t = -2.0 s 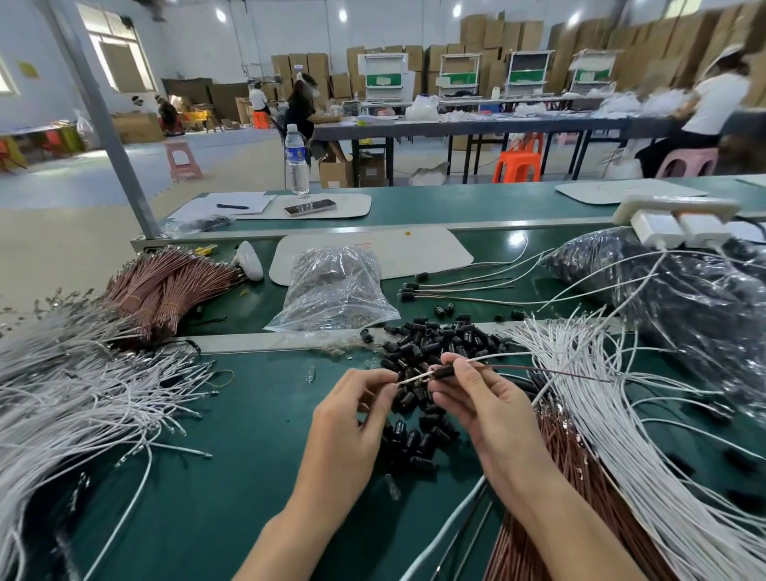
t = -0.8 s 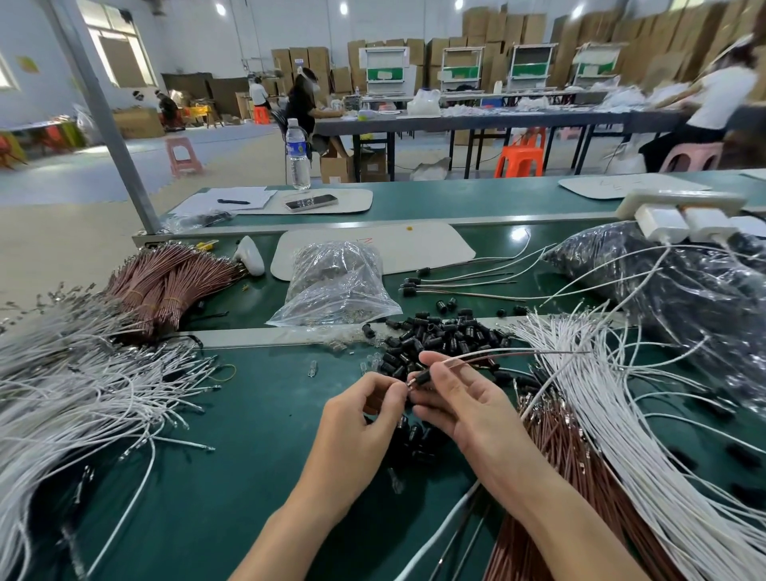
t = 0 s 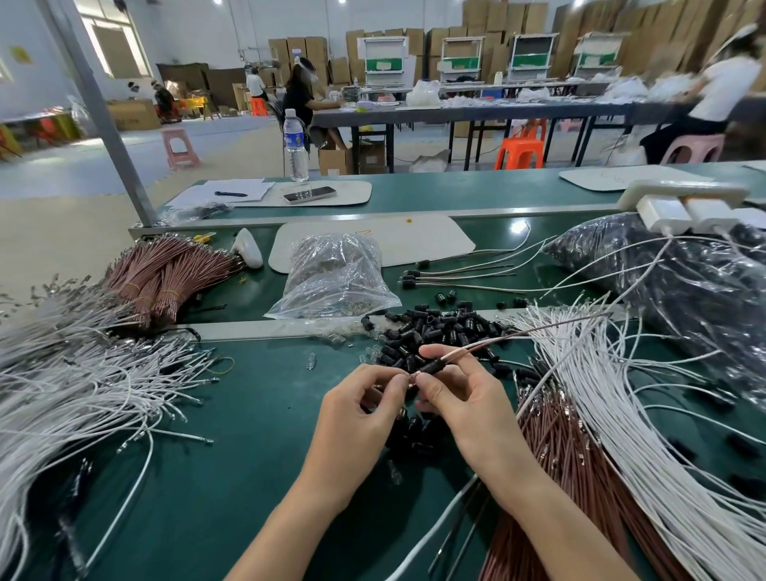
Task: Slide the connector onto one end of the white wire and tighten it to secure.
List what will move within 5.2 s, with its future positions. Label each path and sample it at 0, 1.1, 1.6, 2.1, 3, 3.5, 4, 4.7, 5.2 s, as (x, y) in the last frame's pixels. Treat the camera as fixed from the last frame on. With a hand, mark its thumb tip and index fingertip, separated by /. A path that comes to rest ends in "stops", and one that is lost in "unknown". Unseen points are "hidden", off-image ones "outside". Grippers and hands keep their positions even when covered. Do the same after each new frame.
black connector with white and brown wires: (432, 367) (433, 367) (436, 372) (456, 364) (463, 364) stops
small clear plastic insert: hidden hidden hidden hidden (406, 363) (426, 370) stops
left hand: (404, 379)/(413, 383) (405, 386)/(411, 389) (407, 393)/(412, 397) (340, 357)/(345, 350) (400, 361)/(402, 355) (420, 379)/(423, 364) (425, 381)/(427, 367) (420, 383)/(427, 365) (418, 383)/(426, 363)
right hand: (416, 376)/(415, 351) (413, 378)/(417, 353) (410, 383)/(414, 362) (428, 374)/(432, 355) (439, 369)/(440, 352) stops

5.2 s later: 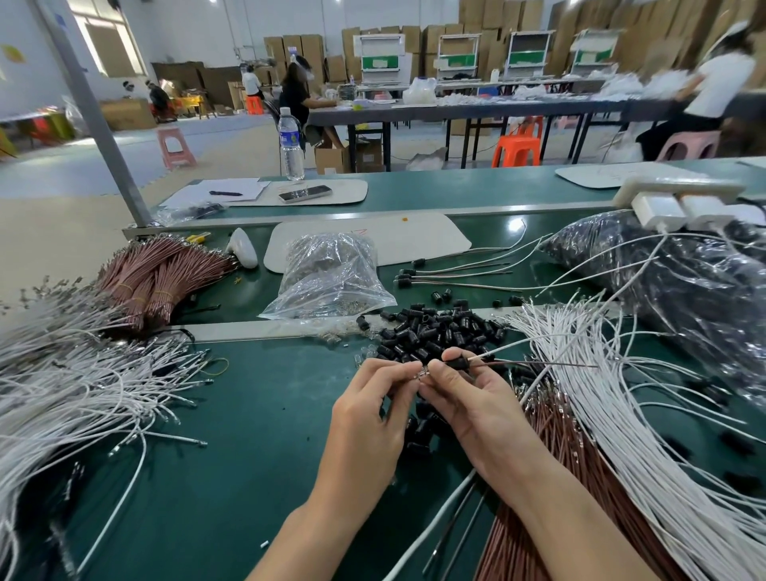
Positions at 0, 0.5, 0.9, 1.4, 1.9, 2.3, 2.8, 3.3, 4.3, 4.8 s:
black connector with white and brown wires: (457, 363) (453, 366) (451, 368) (449, 366) (452, 370) (431, 357) (418, 366) (409, 369) (382, 377) (385, 375)
small clear plastic insert: (421, 373) (418, 375) (417, 376) (411, 376) (416, 376) (395, 363) hidden hidden hidden hidden
left hand: (413, 383)/(421, 363) (407, 384)/(417, 365) (415, 386)/(420, 364) (413, 383)/(415, 371) (409, 386)/(411, 368) (397, 372)/(397, 359) (406, 377)/(408, 363) (399, 377)/(411, 362) (399, 370)/(383, 402) (401, 370)/(383, 398)
right hand: (433, 368)/(436, 355) (429, 373)/(434, 359) (427, 374)/(432, 360) (426, 370)/(425, 353) (426, 376)/(428, 361) (450, 345)/(424, 347) (430, 357)/(407, 359) (425, 360)/(407, 354) (425, 367)/(402, 369) (425, 368)/(408, 367)

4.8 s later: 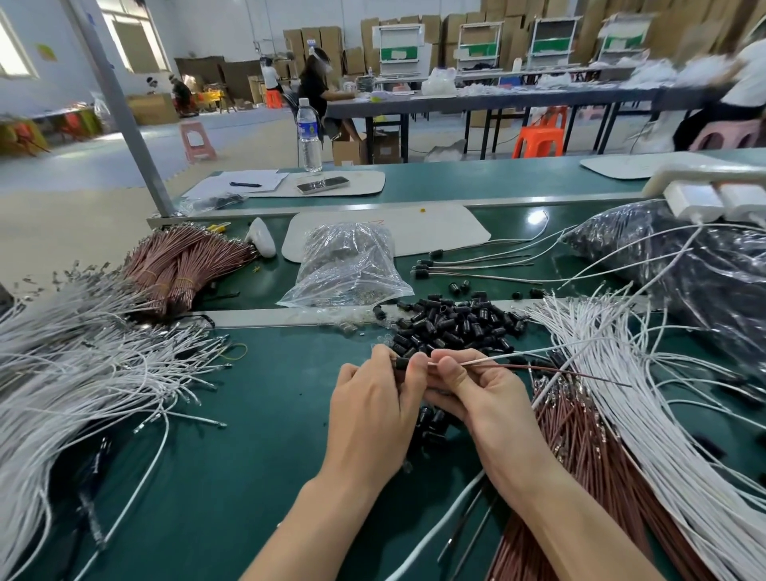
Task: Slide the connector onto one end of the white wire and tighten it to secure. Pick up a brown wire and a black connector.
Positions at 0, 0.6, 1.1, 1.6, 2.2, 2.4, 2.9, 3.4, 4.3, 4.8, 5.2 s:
black connector with white and brown wires: (402, 363) (404, 366) (403, 361) (402, 364) (401, 346) (395, 350) (384, 272) (424, 267) stops
left hand: (419, 358)/(400, 386) (416, 360)/(399, 394) (416, 355)/(395, 381) (410, 356)/(398, 390) (389, 340)/(399, 332) (380, 345)/(391, 346) (380, 262)/(385, 260) (444, 278)/(445, 285) (524, 402)/(518, 417) (299, 289)/(314, 289) (296, 345)/(299, 342)
right hand: (443, 356)/(426, 355) (449, 359)/(428, 362) (446, 355)/(427, 355) (444, 358)/(424, 362) (474, 338)/(466, 323) (476, 336)/(468, 323) (538, 242)/(512, 249) (562, 261)/(553, 269) (582, 313)/(562, 302) (488, 360)/(480, 335) (500, 372)/(490, 339)

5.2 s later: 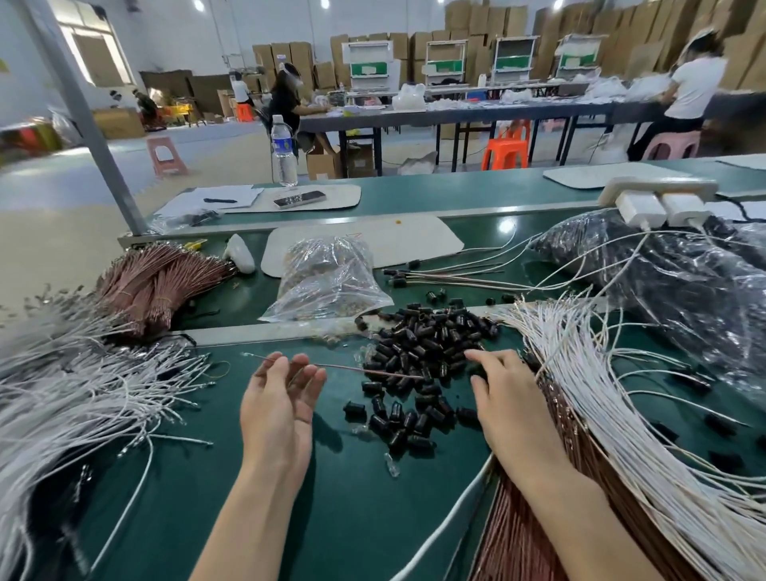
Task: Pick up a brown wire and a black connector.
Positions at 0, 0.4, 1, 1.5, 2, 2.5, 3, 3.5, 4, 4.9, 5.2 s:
brown wire: (335, 367) (348, 352) (356, 356) (351, 360) (356, 359) (347, 367) (354, 384) (411, 347) (450, 348) (685, 329) (694, 330)
black connector: hidden (449, 358) (452, 365) (443, 368) (444, 364) (430, 369) (412, 376) (370, 354) (418, 361) (595, 337) (593, 334)
white wire: hidden hidden hidden hidden hidden hidden hidden hidden hidden (538, 335) (510, 275)
left hand: (280, 359)/(283, 356) (296, 352)/(297, 348) (305, 352)/(306, 348) (303, 353)/(306, 346) (321, 351)/(323, 341) (367, 365)/(376, 359) (412, 382)/(417, 363) (357, 358)/(363, 348) (411, 375)/(415, 359) (527, 337)/(516, 346) (517, 275)/(514, 294)
right hand: (476, 374)/(466, 344) (451, 371)/(446, 332) (450, 376)/(444, 331) (440, 378)/(433, 337) (442, 375)/(443, 329) (430, 380)/(433, 331) (425, 387)/(412, 343) (476, 348)/(475, 325) (426, 362)/(410, 335) (614, 334)/(607, 319) (609, 330)/(602, 317)

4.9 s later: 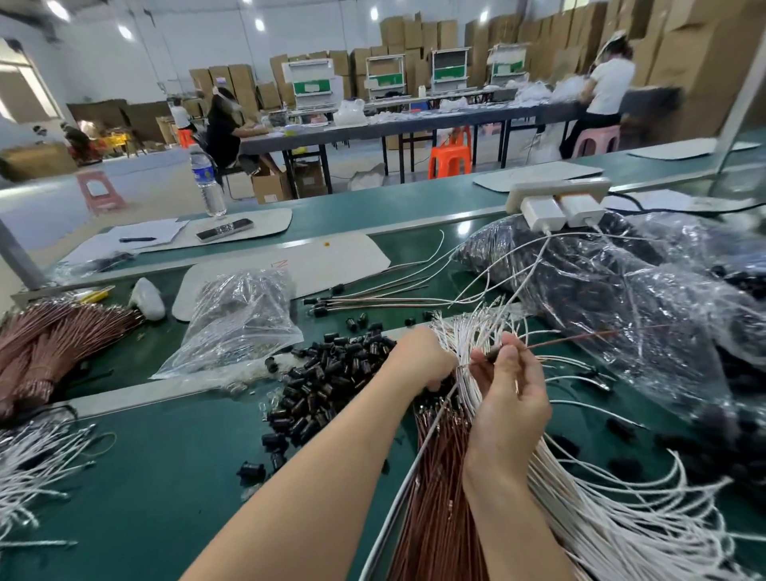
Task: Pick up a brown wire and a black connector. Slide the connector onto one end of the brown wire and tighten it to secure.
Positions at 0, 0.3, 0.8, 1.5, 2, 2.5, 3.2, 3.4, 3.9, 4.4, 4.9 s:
brown wire: (572, 338) (578, 339) (396, 352) (394, 362) (423, 386) (419, 379) (413, 384) (410, 388) (379, 402) (380, 405) (294, 379)
black connector: (493, 355) (490, 352) (362, 379) (356, 384) (366, 381) (363, 381) (351, 388) (346, 391) (301, 421) (293, 418) (200, 406)
white wire: (452, 353) (413, 297) (250, 412) (179, 445) (182, 443) (181, 446) (184, 427) (187, 427) (192, 430) (196, 438) (281, 384)
left hand: (443, 356)/(432, 368) (419, 296)/(420, 315) (168, 383)/(170, 397) (237, 410)/(260, 412) (236, 408)/(257, 411) (239, 409)/(259, 414) (237, 406)/(261, 419) (229, 404)/(256, 413) (274, 413)/(296, 415) (277, 415)/(296, 405) (186, 404)/(210, 399)
right hand: (511, 349)/(502, 335) (505, 346)/(495, 334) (369, 375)/(352, 361) (365, 382)/(351, 366) (373, 386)/(368, 368) (368, 386)/(366, 368) (362, 389)/(357, 369) (355, 391)/(350, 371) (313, 417)/(304, 401) (310, 409)/(310, 405) (395, 365)/(387, 367)

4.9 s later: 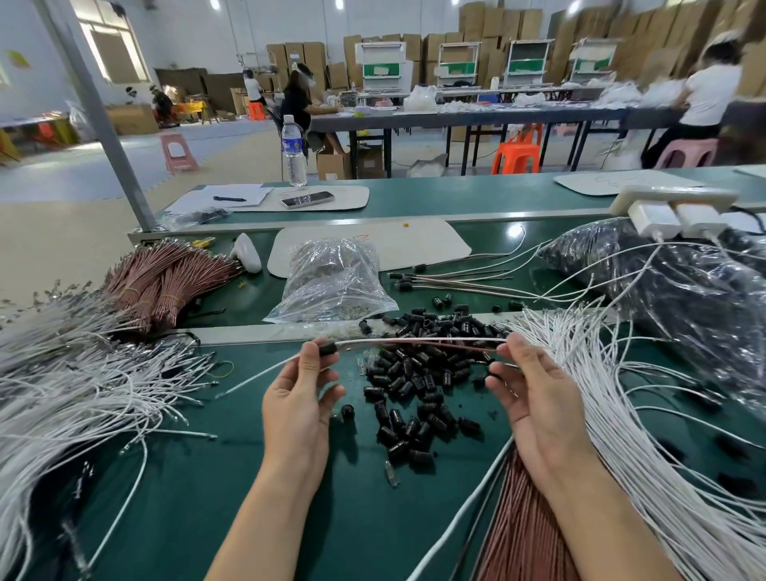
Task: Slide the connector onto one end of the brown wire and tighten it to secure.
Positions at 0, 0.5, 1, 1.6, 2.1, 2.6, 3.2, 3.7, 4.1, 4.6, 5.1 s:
brown wire: (413, 339) (397, 336) (477, 371) (520, 379) (515, 378) (520, 369) (514, 359) (507, 359) (506, 360) stops
black connector: (327, 349) (310, 349) (401, 365) (434, 371) (421, 379) (465, 372) (464, 372) (460, 373) stops
white wire: (401, 341) (464, 334) (528, 360) (538, 366) (534, 359) (537, 357) (538, 352) (535, 349) stops
left hand: (317, 345)/(335, 345) (296, 344)/(315, 344) (385, 361)/(403, 356) (402, 371)/(410, 367) (407, 380)/(417, 384) (411, 379)/(420, 382) (409, 381)/(421, 378) (410, 384)/(420, 377) (415, 389)/(421, 377) (412, 392)/(421, 377) (415, 398)/(426, 379)
right hand: (513, 342)/(501, 343) (599, 328)/(596, 328) (431, 371)/(415, 351) (448, 363)/(431, 355) (432, 376)/(417, 363) (436, 382)/(435, 363) (436, 380)/(435, 362) (431, 379)/(430, 361) (433, 381)/(429, 363) (426, 385)/(425, 369) (424, 386)/(426, 368)

